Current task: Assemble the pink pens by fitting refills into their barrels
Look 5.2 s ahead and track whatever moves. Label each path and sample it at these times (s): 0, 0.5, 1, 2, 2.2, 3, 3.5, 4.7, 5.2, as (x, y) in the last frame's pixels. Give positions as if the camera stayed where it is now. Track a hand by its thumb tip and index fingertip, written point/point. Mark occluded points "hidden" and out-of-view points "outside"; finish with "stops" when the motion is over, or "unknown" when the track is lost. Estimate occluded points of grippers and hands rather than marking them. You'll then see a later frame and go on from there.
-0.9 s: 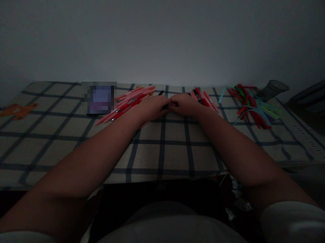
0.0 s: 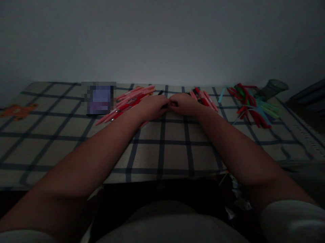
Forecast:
dark pen barrel with silver trim: hidden hidden hidden (165, 102) (164, 98) (155, 81) (160, 90) (155, 90) (160, 95)
thin pen refill: hidden hidden hidden hidden (173, 105) (174, 105) (174, 105) (167, 95) (168, 99)
left hand: (166, 108)/(168, 107) (166, 109)/(168, 107) (166, 110)/(169, 107) (164, 108)/(167, 107) (165, 104)/(169, 101) (156, 83)/(159, 83) (163, 92)/(164, 90) (155, 91)/(159, 91) (162, 99)/(166, 96)
right hand: (170, 107)/(170, 109) (170, 107)/(170, 108) (169, 107)/(168, 107) (168, 105)/(168, 106) (168, 96)/(168, 96) (173, 100)/(174, 102) (174, 105)/(175, 106) (175, 99)/(174, 100) (172, 100)/(171, 101)

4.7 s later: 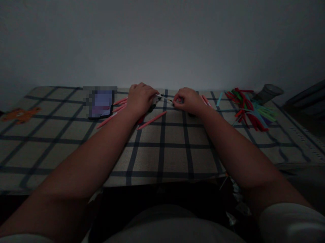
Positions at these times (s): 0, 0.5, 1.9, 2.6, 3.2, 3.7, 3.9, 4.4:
dark pen barrel with silver trim: (155, 95) (160, 99) (158, 97) (152, 94) (152, 94) (153, 96) stops
thin pen refill: (167, 99) (168, 103) (167, 97) (160, 93) (160, 94) (162, 96) (164, 97) (166, 100)
left hand: (156, 95)/(159, 95) (162, 102)/(166, 100) (157, 98)/(161, 96) (153, 93)/(154, 93) (152, 94)/(153, 93) (152, 95)/(153, 95) (152, 95)/(154, 95) (153, 97)/(156, 96)
right hand: (175, 103)/(173, 104) (172, 104)/(171, 105) (173, 99)/(171, 97) (177, 105)/(178, 106) (178, 106)/(178, 108) (177, 103)/(176, 104) (176, 101)/(174, 102) (175, 102)/(172, 103)

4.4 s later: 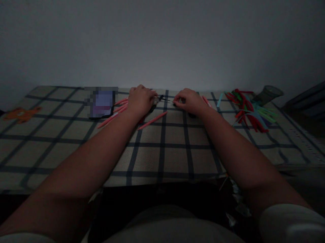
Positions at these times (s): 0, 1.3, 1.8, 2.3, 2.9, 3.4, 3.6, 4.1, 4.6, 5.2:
dark pen barrel with silver trim: (155, 97) (156, 97) (156, 96) (158, 99) (154, 96) (154, 96) (154, 96) (154, 97) (157, 98) (162, 101)
black pen grip tip: (176, 105) (176, 105) (176, 105) (176, 105) (176, 105) (177, 100) (177, 100) (178, 98) (175, 100) (172, 101)
left hand: (154, 97)/(157, 96) (155, 97)/(158, 97) (155, 97)/(158, 95) (157, 99)/(162, 98) (154, 97)/(157, 95) (153, 96)/(156, 95) (153, 96)/(156, 95) (153, 96)/(155, 94) (155, 98)/(159, 98) (161, 103)/(164, 101)

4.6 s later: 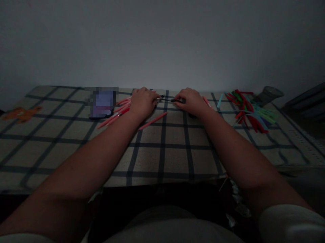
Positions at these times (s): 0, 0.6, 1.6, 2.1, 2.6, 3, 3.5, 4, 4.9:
dark pen barrel with silver trim: (157, 99) (162, 101) (163, 98) (162, 98) (162, 98) (162, 98) (162, 99) (162, 99) (178, 91)
black pen grip tip: (176, 101) (172, 101) (171, 100) stops
left hand: (156, 99)/(160, 98) (161, 103)/(165, 101) (162, 100)/(164, 99) (160, 99)/(164, 98) (161, 99)/(163, 98) (161, 100)/(163, 98) (161, 100)/(163, 99) (161, 100)/(164, 98) (167, 105)/(164, 103)
right hand: (174, 103)/(173, 101) (172, 104)/(170, 103) (172, 99)/(172, 103) (172, 99)/(174, 103) (172, 98)/(173, 102) (171, 99)/(173, 103) (172, 98)/(173, 102) (171, 98)/(173, 102) (175, 86)/(173, 93)

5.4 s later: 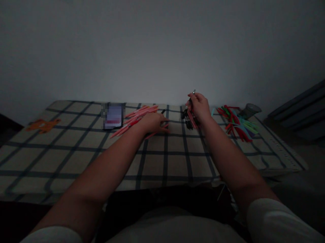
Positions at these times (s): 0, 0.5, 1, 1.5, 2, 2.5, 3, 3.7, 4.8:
pink pen: (156, 132) (156, 132) (156, 132) (158, 131) (167, 117) stops
dark pen barrel with silver trim: (190, 99) (194, 108) hidden hidden hidden hidden hidden hidden hidden
left hand: (169, 132)/(168, 121) (168, 130)/(168, 123) (162, 115)/(161, 117) (153, 104)/(150, 108) (168, 116)/(163, 117) (166, 116)/(163, 115) stops
right hand: (189, 91)/(187, 98) (189, 108)/(190, 109) (187, 109)/(188, 105) (164, 127)/(164, 126) (166, 117)/(167, 117) (168, 114)/(167, 118) (169, 116)/(168, 118) (168, 115)/(170, 116) (169, 117)/(171, 117)

